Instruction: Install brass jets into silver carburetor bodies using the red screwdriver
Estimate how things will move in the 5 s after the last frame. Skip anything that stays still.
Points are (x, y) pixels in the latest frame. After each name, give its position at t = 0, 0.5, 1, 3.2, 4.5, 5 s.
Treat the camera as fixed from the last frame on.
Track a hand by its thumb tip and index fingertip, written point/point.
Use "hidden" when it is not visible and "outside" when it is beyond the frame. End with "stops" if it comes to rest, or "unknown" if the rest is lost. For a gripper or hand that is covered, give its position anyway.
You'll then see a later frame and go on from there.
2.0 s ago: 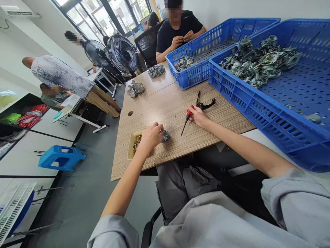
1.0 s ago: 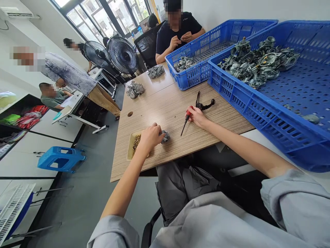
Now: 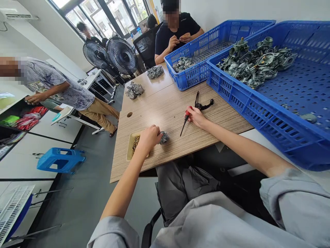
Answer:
red-handled screwdriver: (186, 119) (187, 119) (173, 135) hidden (284, 100) (287, 99)
silver carburetor body: (164, 138) (163, 138) (166, 139) outside hidden hidden
left hand: (161, 134)/(159, 135) (161, 134)/(159, 134) (164, 137)/(164, 137) (166, 143)/(167, 143) stops
right hand: (184, 105)/(187, 111) (185, 104)/(187, 111) (167, 141)/(171, 135) outside (271, 116)/(272, 110) (282, 107)/(288, 100)

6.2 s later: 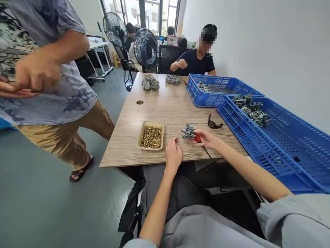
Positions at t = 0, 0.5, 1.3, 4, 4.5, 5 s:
red-handled screwdriver: (200, 143) (193, 147) (195, 144) (163, 120) (164, 122) (160, 124)
silver carburetor body: (188, 132) (184, 137) (185, 136) (180, 137) stops
left hand: (176, 145)/(179, 139) (187, 145)/(177, 137) (191, 142)/(185, 128) unknown
right hand: (193, 132)/(190, 135) (190, 136)/(188, 140) (189, 135)/(187, 140) (158, 126)/(163, 126) (158, 126)/(162, 127) (155, 127)/(159, 128)

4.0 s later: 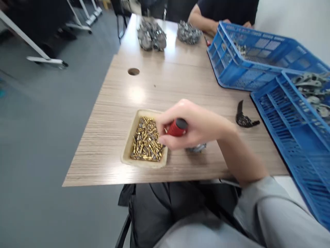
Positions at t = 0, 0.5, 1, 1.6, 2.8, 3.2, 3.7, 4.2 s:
red-handled screwdriver: (174, 129) (177, 134) (167, 132) (170, 131) (174, 118) (172, 122) (172, 124) (182, 119)
right hand: (163, 144)/(174, 144) (162, 141)/(170, 143) (157, 140)/(164, 140) (159, 137)/(166, 139) (167, 119)/(174, 122) (166, 128)/(171, 128) (166, 129)/(169, 131) (176, 122)/(179, 125)

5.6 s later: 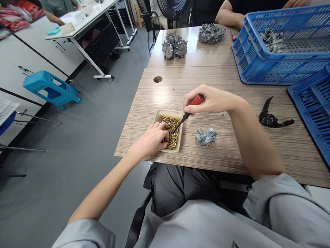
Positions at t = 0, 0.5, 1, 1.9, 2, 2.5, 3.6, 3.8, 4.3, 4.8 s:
red-handled screwdriver: (188, 111) (191, 105) (195, 100) (287, 143) (285, 143) (278, 141) (224, 136) (222, 137) (220, 134) (216, 132)
silver carburetor body: (206, 137) (206, 137) (206, 137) (208, 139) (208, 138) (210, 139) stops
small brass jet: hidden (162, 130) (169, 125) hidden hidden hidden hidden hidden hidden hidden
left hand: (165, 142)/(165, 142) (161, 133)/(161, 131) (170, 129)/(169, 129) (210, 133)/(211, 133) (210, 133)/(212, 133) (208, 138)/(213, 139) (207, 139)/(213, 139) (208, 139)/(211, 138) (209, 138)/(211, 136) (206, 138)/(208, 138)
right hand: (184, 114)/(188, 115) (186, 104)/(190, 107) (190, 95)/(195, 101) (297, 138)/(287, 141) (295, 137)/(286, 141) (288, 137)/(276, 139) (209, 141)/(211, 140) (207, 142)/(214, 142) (207, 139)/(222, 141) (207, 141)/(221, 139)

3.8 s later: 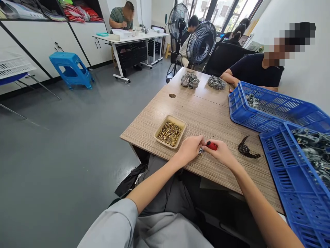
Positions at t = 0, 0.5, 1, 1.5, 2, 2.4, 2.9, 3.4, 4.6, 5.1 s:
red-handled screwdriver: (211, 145) (211, 143) (208, 141) (222, 144) (217, 150) (208, 155) (244, 154) (239, 151) (227, 148) (226, 147)
left hand: (201, 145)/(204, 145) (202, 144)/(203, 144) (200, 144)/(201, 145) (202, 145)/(201, 145) (202, 146)/(201, 145) (203, 147)/(202, 147) (207, 152)/(203, 141) (205, 152)/(204, 143) stops
right hand: (200, 145)/(205, 150) (201, 144)/(211, 149) (200, 145)/(210, 147) (215, 143)/(221, 148) (210, 148)/(211, 148) (198, 153)/(204, 143) (233, 145)/(230, 147) (234, 151)/(239, 149) (233, 153)/(228, 149) (228, 150)/(228, 149)

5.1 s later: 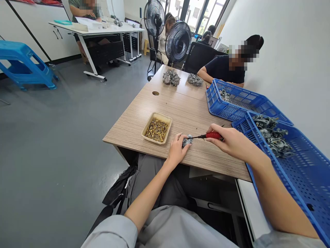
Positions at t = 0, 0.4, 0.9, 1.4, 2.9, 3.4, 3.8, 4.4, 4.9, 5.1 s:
red-handled screwdriver: (207, 136) (205, 133) stops
right hand: (209, 138)/(209, 137) (205, 133)/(208, 132) stops

